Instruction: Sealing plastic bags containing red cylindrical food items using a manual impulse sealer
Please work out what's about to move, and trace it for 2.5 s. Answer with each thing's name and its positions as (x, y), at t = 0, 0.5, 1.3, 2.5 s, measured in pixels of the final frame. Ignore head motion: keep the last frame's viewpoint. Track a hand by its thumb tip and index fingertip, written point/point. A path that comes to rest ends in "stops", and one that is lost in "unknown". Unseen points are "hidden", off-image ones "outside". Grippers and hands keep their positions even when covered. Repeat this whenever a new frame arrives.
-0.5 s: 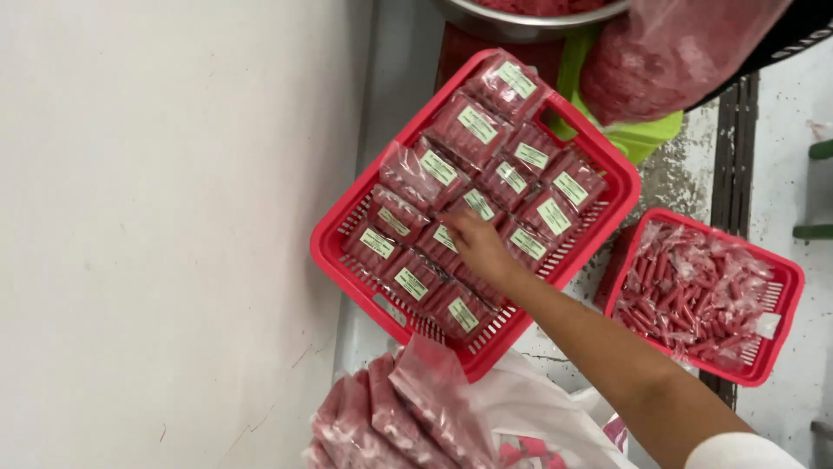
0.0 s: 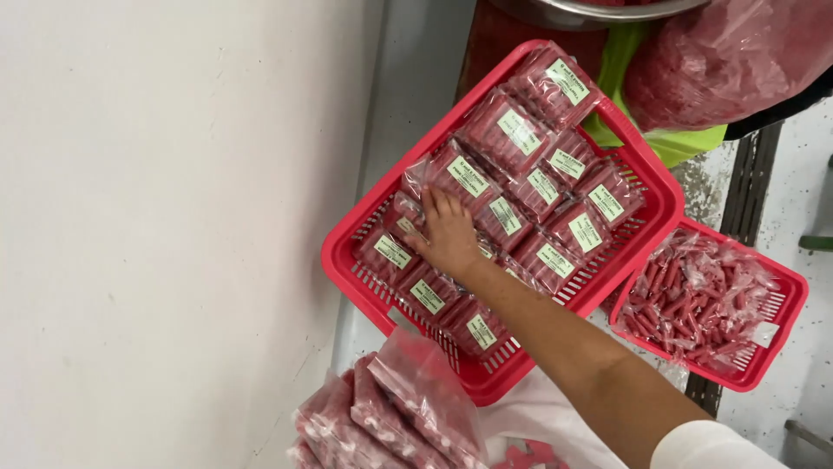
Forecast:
stack of labeled red sausage packs: hidden (315, 411) (396, 240) (421, 216)
stack of labeled red sausage packs: hidden (383, 373) (515, 226) (478, 169)
right hand: (405, 241)/(422, 191) (404, 247)/(416, 192) (521, 247)/(529, 211) (485, 257)/(478, 222)

